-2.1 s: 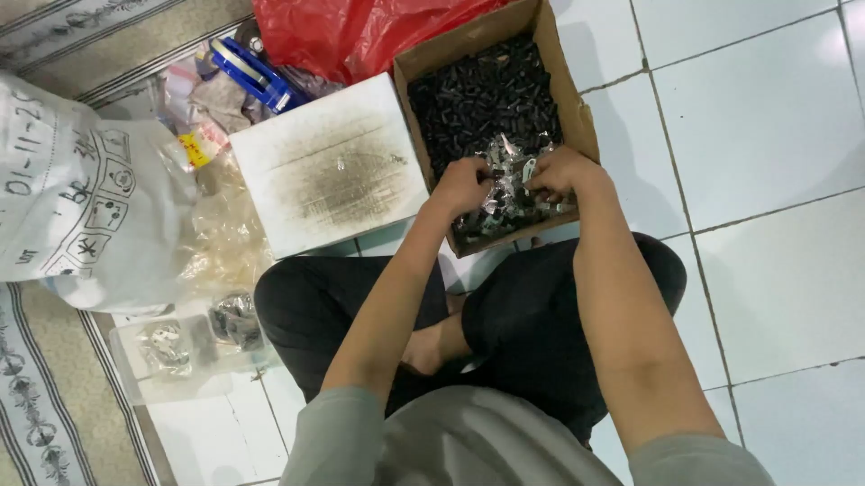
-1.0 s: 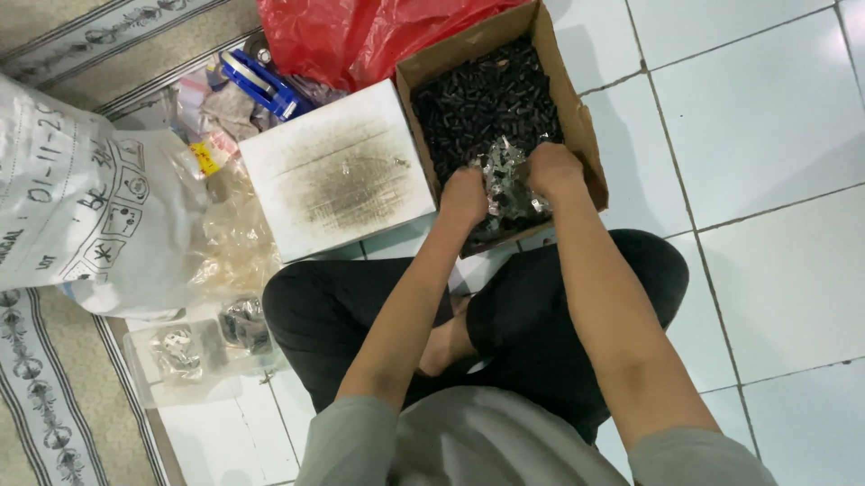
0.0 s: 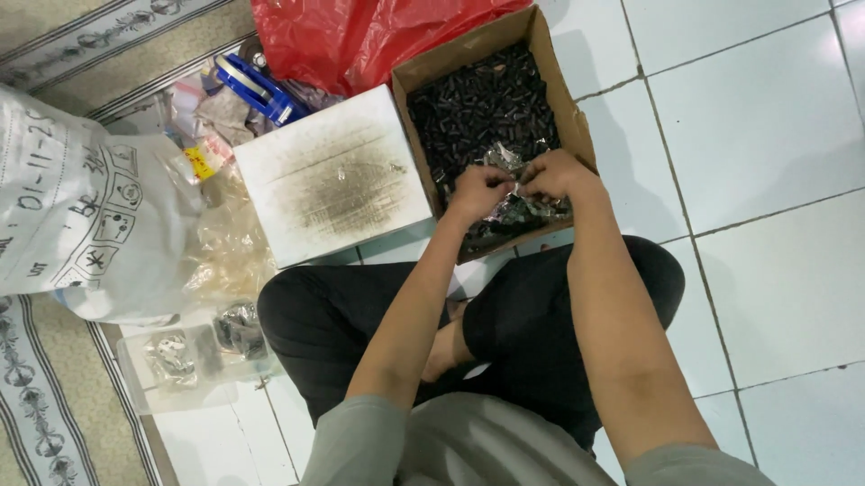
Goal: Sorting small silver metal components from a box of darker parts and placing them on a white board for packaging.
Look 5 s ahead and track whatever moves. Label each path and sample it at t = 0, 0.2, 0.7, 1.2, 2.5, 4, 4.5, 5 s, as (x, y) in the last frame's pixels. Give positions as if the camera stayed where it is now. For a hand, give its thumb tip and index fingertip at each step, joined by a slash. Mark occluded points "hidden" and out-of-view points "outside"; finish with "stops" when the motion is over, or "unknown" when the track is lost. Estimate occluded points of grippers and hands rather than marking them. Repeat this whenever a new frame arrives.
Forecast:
left hand: (514, 182)/(513, 175) (499, 185)/(501, 180) (477, 169)/(478, 164) (475, 173)/(477, 164) (472, 156)/(478, 162) (474, 159)/(473, 155) (498, 165)/(495, 161) (458, 130)/(462, 142)
right hand: (518, 195)/(524, 185) (528, 200)/(531, 188) (517, 185)/(513, 175) (517, 177)/(512, 172) (514, 172)/(508, 168) (509, 164)/(507, 159) (499, 163)/(501, 160) (498, 188)/(497, 187)

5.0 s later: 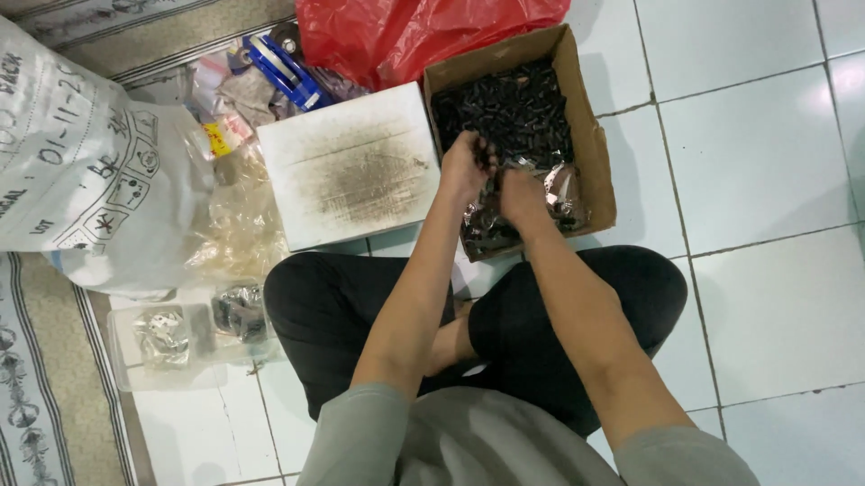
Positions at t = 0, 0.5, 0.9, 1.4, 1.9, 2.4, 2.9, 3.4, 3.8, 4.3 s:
small silver metal clips: (482, 157) (490, 165) (495, 171) (501, 169) (508, 168) (515, 166) (376, 146) (355, 152) (368, 166) (368, 166)
left hand: (480, 133)/(483, 145) (504, 164)/(501, 168) (498, 150)/(501, 152) (488, 160)/(493, 159) (504, 162)/(505, 153) (513, 170)/(515, 159) (374, 154)/(375, 137) (349, 151)/(344, 135) (436, 168)/(438, 158) (459, 162)/(463, 152)
right hand: (509, 195)/(508, 193) (538, 179)/(537, 178) (510, 172)/(511, 164) (522, 190)/(524, 181) (529, 170)/(532, 172) (520, 163)/(524, 156) (378, 151)/(377, 140) (479, 139)/(480, 129) (498, 195)/(495, 184) (473, 191)/(481, 173)

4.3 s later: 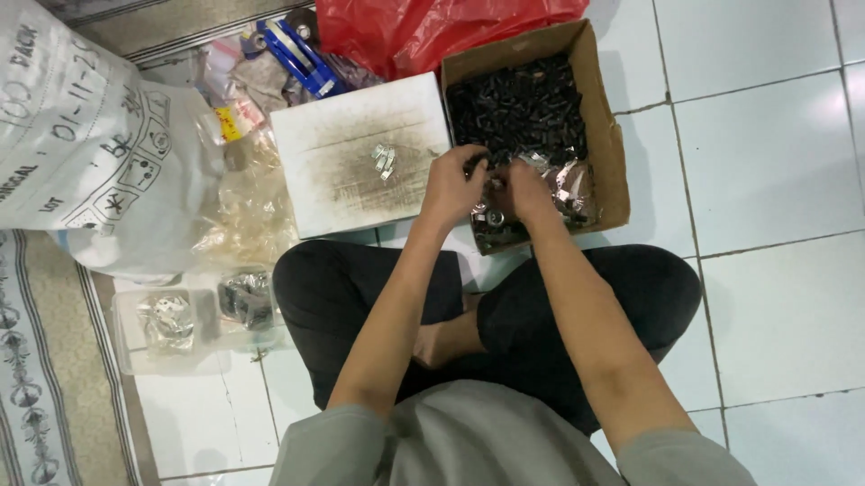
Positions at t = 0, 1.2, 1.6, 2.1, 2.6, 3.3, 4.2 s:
small silver metal clips: hidden (486, 158) (483, 160) (506, 179) (512, 175) (521, 169) (493, 155)
left hand: (483, 161)/(486, 151) (494, 153)/(499, 149) (488, 157)/(493, 152) (516, 165)/(515, 168) (493, 153)/(494, 156) (518, 177)/(514, 169) (501, 154)/(503, 152)
right hand: (492, 190)/(500, 172) (491, 209)/(486, 197) (499, 208)/(498, 207) (513, 174)/(514, 170) (501, 199)/(502, 198) (528, 175)/(525, 170) (535, 203)/(533, 193)

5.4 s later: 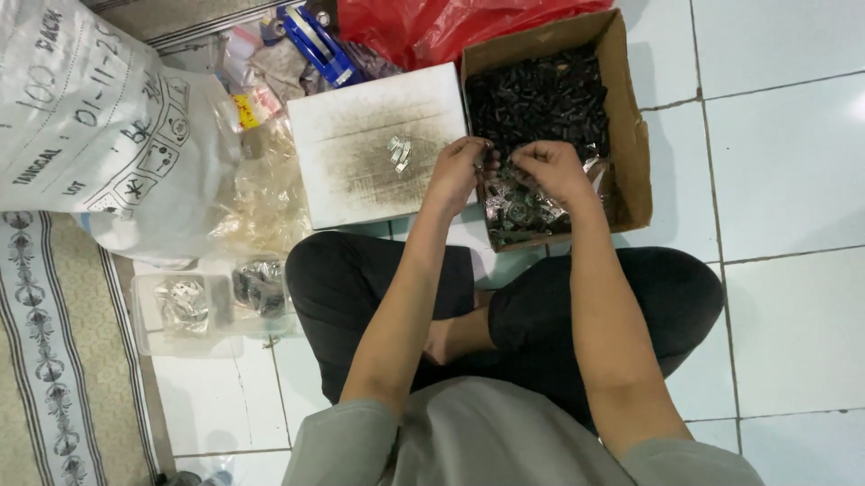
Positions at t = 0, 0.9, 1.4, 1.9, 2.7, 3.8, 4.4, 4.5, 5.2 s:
small silver metal clips: (481, 162) (465, 161) (474, 160) (516, 161) (476, 137) (499, 138) (531, 148) (533, 155) (543, 154)
left hand: (483, 142)/(494, 144) (467, 142)/(480, 143) (472, 143)/(484, 144) (514, 150)/(517, 148) (482, 120)/(492, 123) (503, 117)/(506, 121) (533, 135)/(531, 136) (544, 138)/(541, 137) (527, 143)/(529, 148)
right hand: (518, 156)/(514, 154) (499, 168)/(497, 170) (515, 167)/(516, 162) (524, 158)/(519, 160) (517, 184)/(516, 173) (501, 152)/(502, 153) (538, 156)/(536, 154) (551, 152)/(551, 152) (557, 161)/(563, 155)

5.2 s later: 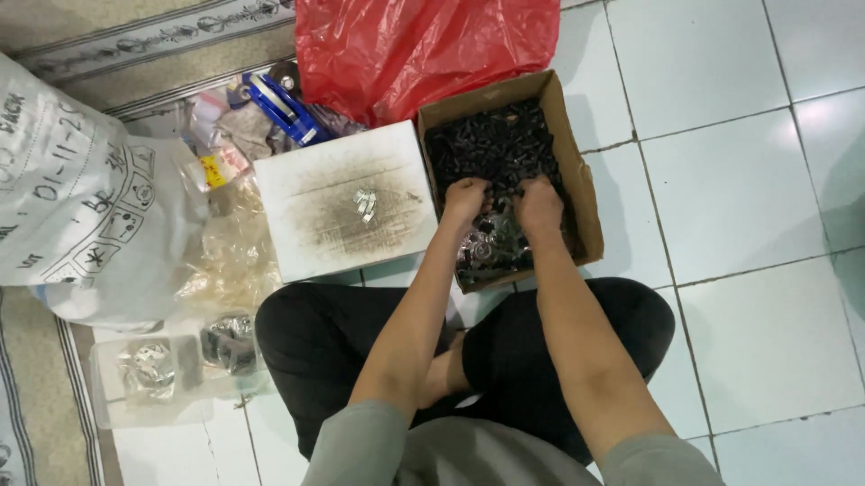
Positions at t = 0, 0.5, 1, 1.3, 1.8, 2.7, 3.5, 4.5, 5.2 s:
small silver metal clips: (502, 191) (508, 190) (493, 197) (472, 188) (498, 202) (387, 189) (369, 193) (381, 189) (376, 182)
left hand: (487, 182)/(490, 186) (511, 181)/(509, 182) (499, 183)/(501, 182) (475, 181)/(474, 173) (492, 196)/(491, 186) (378, 182)/(379, 172) (371, 206)/(375, 199) (369, 186)/(365, 187) (495, 196)/(496, 195)
right hand: (516, 196)/(521, 191) (516, 188)/(516, 188) (521, 178)/(520, 184) (477, 184)/(486, 175) (516, 198)/(521, 187) (396, 182)/(396, 176) (452, 169)/(451, 160) (539, 188)/(542, 182) (544, 192)/(541, 187)

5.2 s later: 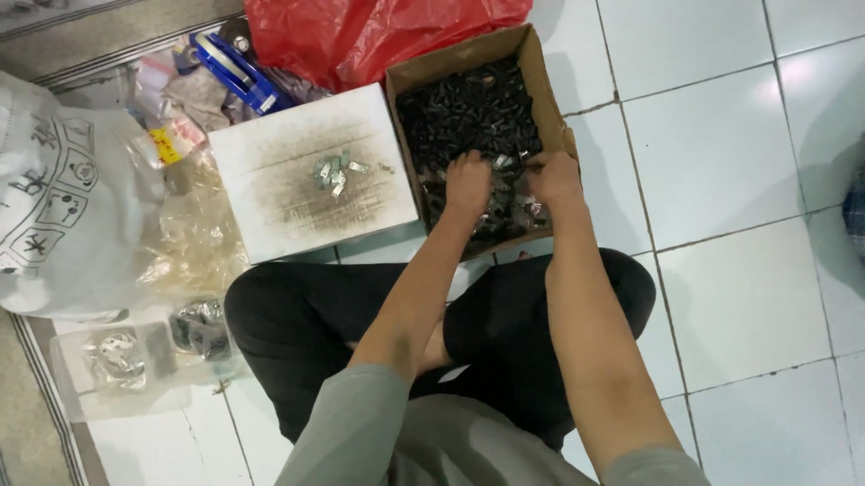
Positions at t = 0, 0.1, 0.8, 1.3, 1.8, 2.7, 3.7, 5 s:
small silver metal clips: hidden hidden hidden (477, 168) (470, 174) (472, 181) (493, 169) (350, 184)
left hand: (479, 176)/(481, 174) (474, 175)/(477, 173) (481, 170)/(478, 165) (488, 164)/(487, 163) (479, 170)/(477, 168) (478, 177)/(475, 175) (492, 169)/(491, 167) (475, 216)/(474, 208)
right hand: (531, 171)/(527, 165) (517, 166)/(514, 156) (513, 171)/(514, 168) (515, 164)/(520, 159) (505, 163)/(506, 161) (517, 176)/(519, 168) (516, 165)/(518, 157) (543, 214)/(550, 202)

